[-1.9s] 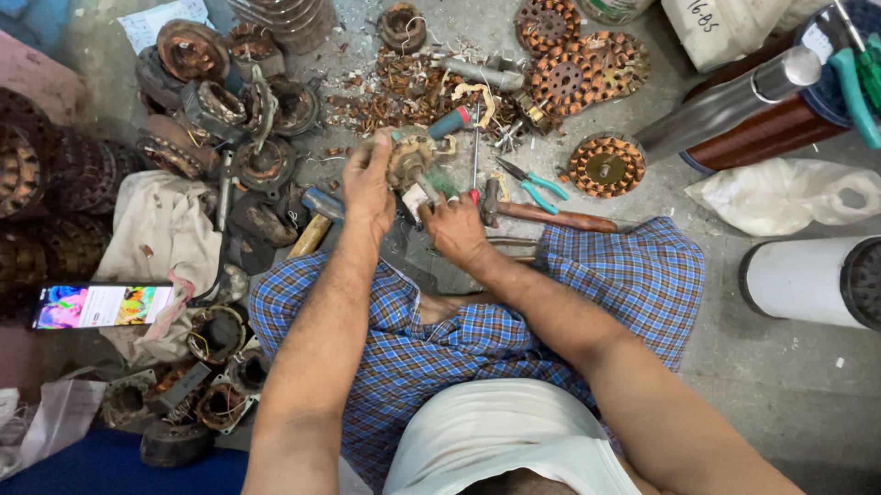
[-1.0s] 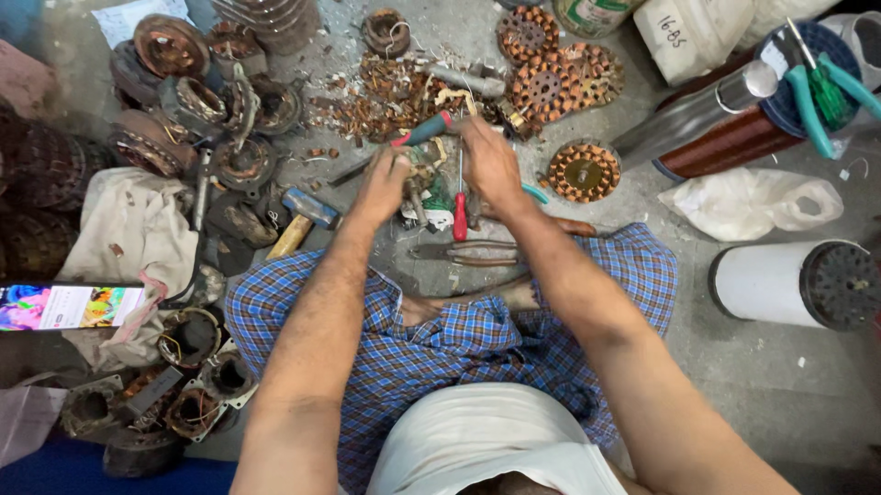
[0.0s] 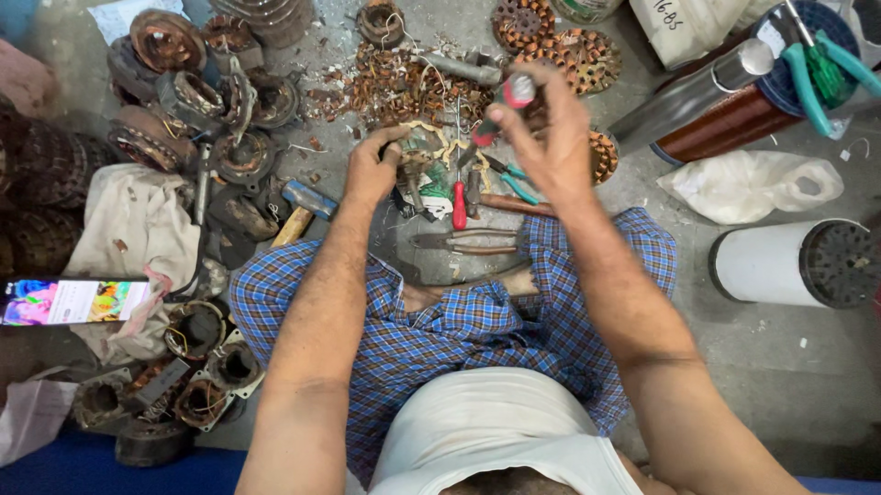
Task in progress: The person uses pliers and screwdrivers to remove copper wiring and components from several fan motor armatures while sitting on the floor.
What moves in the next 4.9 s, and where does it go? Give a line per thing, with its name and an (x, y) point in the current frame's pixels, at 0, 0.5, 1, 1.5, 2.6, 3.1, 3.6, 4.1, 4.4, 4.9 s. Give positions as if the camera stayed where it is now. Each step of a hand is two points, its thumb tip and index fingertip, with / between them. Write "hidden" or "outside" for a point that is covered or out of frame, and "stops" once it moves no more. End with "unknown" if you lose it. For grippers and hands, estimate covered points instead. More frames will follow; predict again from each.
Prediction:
chisel with red and grey handle: (485, 133) (462, 140) (440, 95) (443, 87) (426, 99) (423, 99) (424, 99) (404, 107) (398, 109) (409, 114)
left hand: (399, 149)/(406, 132) (402, 149)/(411, 132) (397, 153)/(410, 133) (398, 152)/(413, 139) (398, 151)/(409, 137) (394, 151)/(406, 138) (395, 154)/(407, 139) (413, 146)/(412, 126) stops
right hand: (488, 109)/(511, 74) (446, 154)/(466, 127) (416, 99)/(459, 78) (457, 86)/(462, 29) (432, 114)/(427, 65) (433, 114)/(429, 67) (434, 115)/(429, 64) (415, 116)/(407, 77) (485, 160)/(469, 137) (537, 202)/(534, 193)

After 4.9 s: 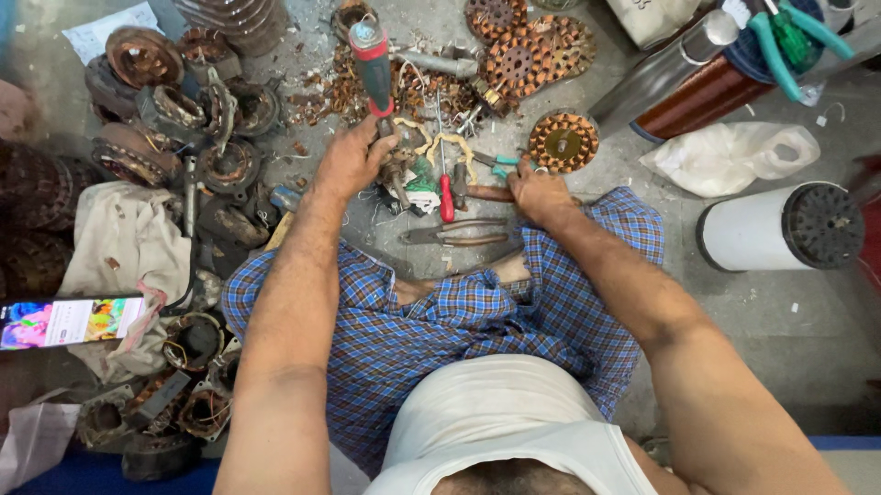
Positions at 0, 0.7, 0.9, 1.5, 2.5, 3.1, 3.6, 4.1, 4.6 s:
chisel with red and grey handle: (381, 106) (387, 105) (392, 107) (391, 109) (388, 117) (391, 117) (396, 117) (384, 115) (414, 200)
hammer with brown wooden handle: (512, 195) (477, 32) (506, 28) (522, 19) (621, 24) (619, 4) (512, 104) (475, 191) (475, 191)
left hand: (394, 139)/(389, 116) (400, 140)/(398, 119) (402, 142)/(398, 119) (399, 141)/(396, 120) (403, 145)/(390, 123) (402, 145)/(395, 129) (400, 151)/(396, 124) (380, 165)/(388, 132) (385, 168)/(393, 139)
right hand: (518, 187)/(515, 179) (502, 97)/(487, 28) (543, 87)/(531, 40) (519, 39)/(495, 8) (609, 47)/(591, 21) (565, 69)/(558, 13) (527, 127)/(498, 86) (388, 130)/(409, 43) (404, 234)/(410, 208)

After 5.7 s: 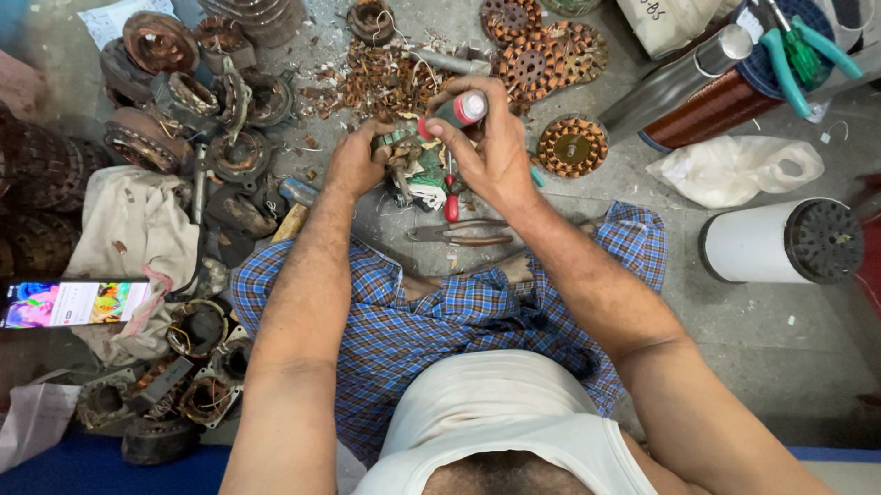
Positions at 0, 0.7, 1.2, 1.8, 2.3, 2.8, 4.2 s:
chisel with red and grey handle: (429, 127) (426, 118) (424, 114) (421, 107) (413, 97) (405, 108) (408, 120)
hammer with brown wooden handle: (495, 194) (495, 194) (495, 194) (495, 194) (495, 194) hidden (669, 77)
left hand: (388, 154)/(388, 127) (394, 154)/(400, 128) (392, 154)/(404, 127) (385, 156)/(403, 129) (376, 156)/(401, 126) (410, 142)/(397, 118) (416, 141)/(399, 138)
right hand: (429, 123)/(455, 87) (427, 106)/(449, 67) (421, 99)/(446, 58) (412, 88)/(442, 50) (399, 68)/(435, 19) (391, 101)/(413, 52) (666, 49)/outside

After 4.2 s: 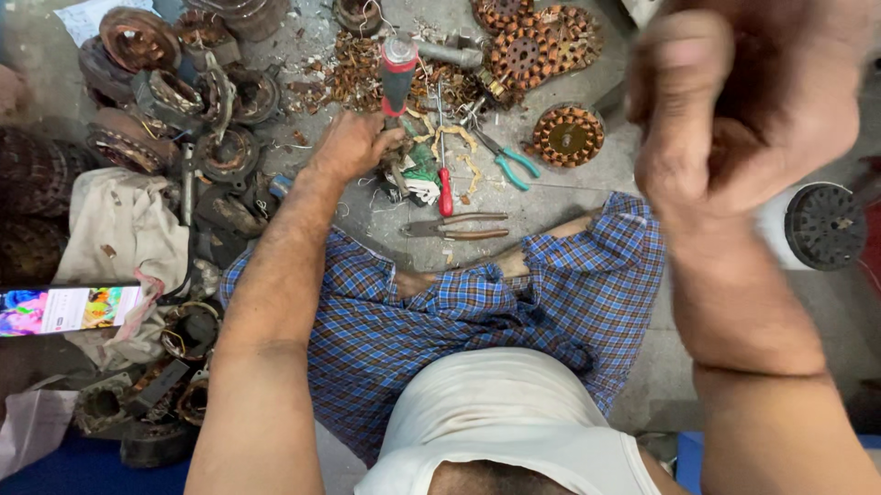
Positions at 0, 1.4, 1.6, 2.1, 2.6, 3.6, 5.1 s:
small green motor stator: (401, 146) (401, 146) (401, 146) (401, 146) (379, 144) (373, 139) (383, 131)
chisel with red and grey handle: (394, 110) (370, 102) (376, 106) (387, 114) (398, 124) (442, 185) (448, 163)
hammer with brown wooden handle: (661, 69) (545, 78) (526, 52) (478, 85) (481, 212) stops
left hand: (402, 132)/(385, 128) (385, 132)/(383, 117) (387, 135)/(382, 119) (389, 141)/(383, 130) (389, 147)/(389, 128) (357, 153)/(374, 119) (381, 136)/(381, 111)
right hand: (659, 34)/outside (543, 121)/(563, 47) (527, 107)/(560, 26) (494, 118)/(476, 68) (430, 176)/(466, 89) (454, 198)/(463, 187) (454, 169)/(460, 153)

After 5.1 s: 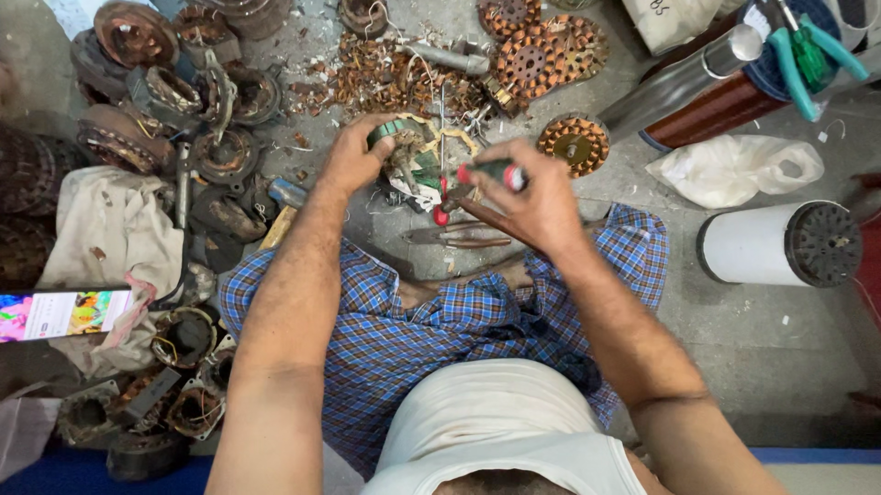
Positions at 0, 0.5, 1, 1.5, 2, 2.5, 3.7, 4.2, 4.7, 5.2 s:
chisel with red and grey handle: (465, 175) (435, 117) (420, 112) (410, 114) (393, 117) (398, 100) (383, 101) (386, 105) stops
hammer with brown wooden handle: (507, 227) (507, 227) (507, 227) (507, 227) (507, 227) (507, 227) (501, 178) (503, 60) (456, 74) (505, 41)
left hand: (393, 144)/(394, 119) (388, 157)/(403, 118) (391, 153)/(405, 128) (392, 153)/(404, 126) (397, 130)/(399, 132) (408, 137)/(395, 128) stops
right hand: (471, 181)/(477, 165) (437, 114)/(448, 89) (419, 95)/(429, 76) (402, 93)/(416, 78) (376, 119)/(386, 91) (377, 93)/(389, 65) (493, 205)/(496, 170) (497, 107)/(513, 24) (493, 114)/(461, 52) (532, 88)/(520, 37)

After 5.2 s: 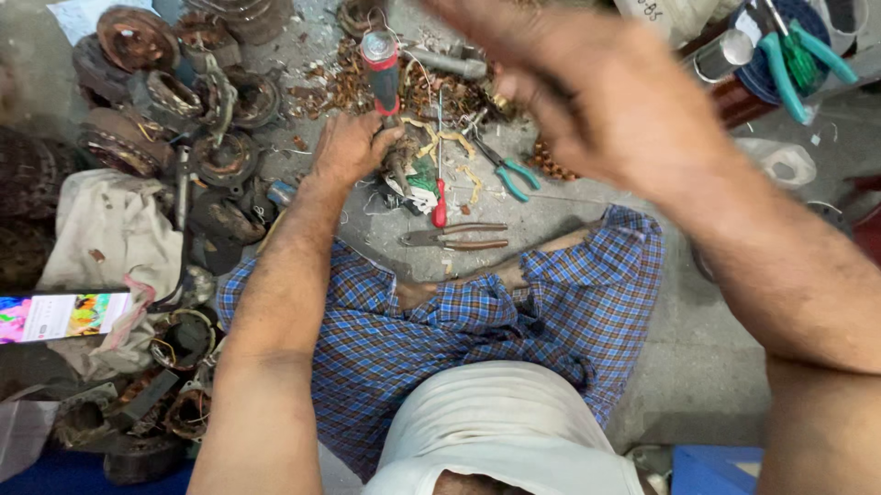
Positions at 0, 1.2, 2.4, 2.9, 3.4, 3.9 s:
small green motor stator: (399, 148) (399, 148) (394, 142) (389, 131) (398, 141) (396, 141)
chisel with red and grey handle: (387, 106) (391, 104) (456, 195) (456, 188) (446, 144) (424, 118)
hammer with brown wooden handle: (496, 41) (489, 153) (529, 243) stops
left hand: (402, 132)/(382, 124) (401, 134)/(388, 118) (379, 152)/(388, 121) (383, 139)/(389, 105) (374, 157)/(403, 124) (375, 156)/(397, 121)
right hand: (527, 89)/(515, 37) (512, 175)/(482, 137) (458, 216)/(478, 191) (456, 200)/(475, 175) (455, 154)/(485, 120) (426, 117)/(457, 75)

